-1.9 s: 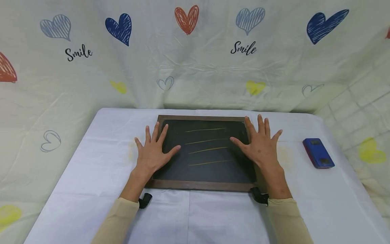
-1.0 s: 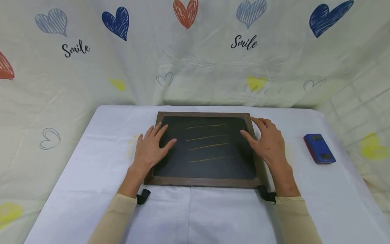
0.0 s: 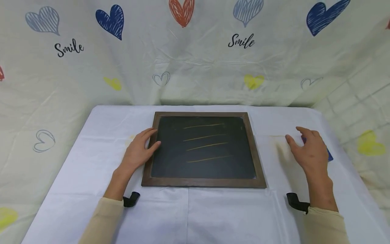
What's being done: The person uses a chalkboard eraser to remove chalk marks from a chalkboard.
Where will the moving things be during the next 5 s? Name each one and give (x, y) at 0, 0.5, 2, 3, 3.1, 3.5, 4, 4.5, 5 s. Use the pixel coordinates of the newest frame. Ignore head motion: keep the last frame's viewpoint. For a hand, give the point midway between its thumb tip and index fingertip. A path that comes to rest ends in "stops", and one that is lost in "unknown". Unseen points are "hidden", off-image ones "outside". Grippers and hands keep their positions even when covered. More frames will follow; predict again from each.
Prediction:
blue chalkboard eraser: (317, 147) (317, 146) (316, 146) (288, 138) (286, 138) (279, 138) (261, 142) (249, 147) (244, 152)
right hand: (299, 132) (318, 137) (325, 146) (296, 140) (294, 139) (286, 140) (269, 144) (257, 149) (251, 154)

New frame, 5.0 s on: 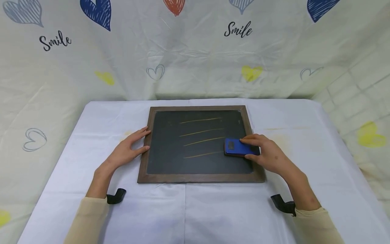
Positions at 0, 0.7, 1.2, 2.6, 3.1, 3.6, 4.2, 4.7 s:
blue chalkboard eraser: (242, 148) (230, 149) (213, 152) (183, 159) (181, 160) (183, 160) (196, 158) (209, 155)
right hand: (249, 149) (236, 150) (219, 153) (187, 160) (186, 160) (190, 160) (203, 158) (216, 156)

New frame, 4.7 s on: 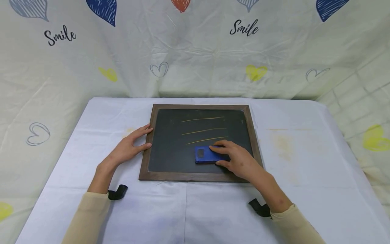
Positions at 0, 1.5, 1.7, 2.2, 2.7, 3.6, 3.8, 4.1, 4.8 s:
blue chalkboard eraser: (212, 155) (238, 151) (238, 151) (238, 149) (238, 141) (235, 138) (235, 138) (234, 139) (224, 138)
right hand: (219, 156) (245, 153) (246, 153) (245, 150) (245, 142) (241, 139) (241, 139) (240, 139) (230, 138)

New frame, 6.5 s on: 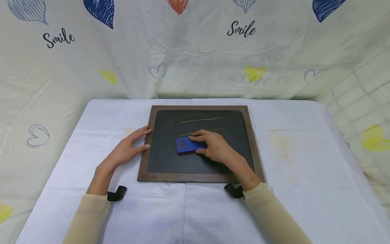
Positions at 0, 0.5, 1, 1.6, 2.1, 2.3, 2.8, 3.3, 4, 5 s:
blue chalkboard eraser: (192, 144) (184, 148) (181, 148) (188, 146) (201, 144) (206, 143) (215, 142) (224, 141) (234, 139) (233, 135)
right hand: (197, 145) (189, 147) (187, 148) (194, 146) (207, 144) (212, 143) (222, 142) (231, 141) (240, 140) (240, 136)

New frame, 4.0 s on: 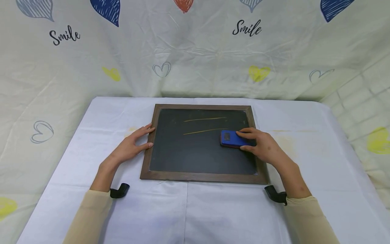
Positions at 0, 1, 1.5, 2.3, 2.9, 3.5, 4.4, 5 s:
blue chalkboard eraser: (238, 140) (237, 135) (235, 132) (232, 132) (222, 131) (204, 131) (182, 134) (179, 135)
right hand: (244, 140) (244, 136) (242, 132) (239, 132) (228, 131) (209, 131) (188, 135) (185, 135)

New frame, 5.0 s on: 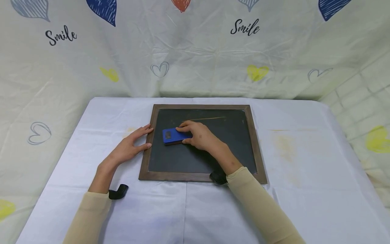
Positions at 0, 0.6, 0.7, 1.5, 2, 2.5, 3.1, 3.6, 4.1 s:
blue chalkboard eraser: (178, 136) (185, 134) (188, 134) (211, 132) (220, 131) (230, 130) (235, 130) (234, 127) (231, 121)
right hand: (184, 135) (191, 135) (195, 134) (217, 132) (227, 131) (237, 131) (242, 131) (241, 127) (238, 121)

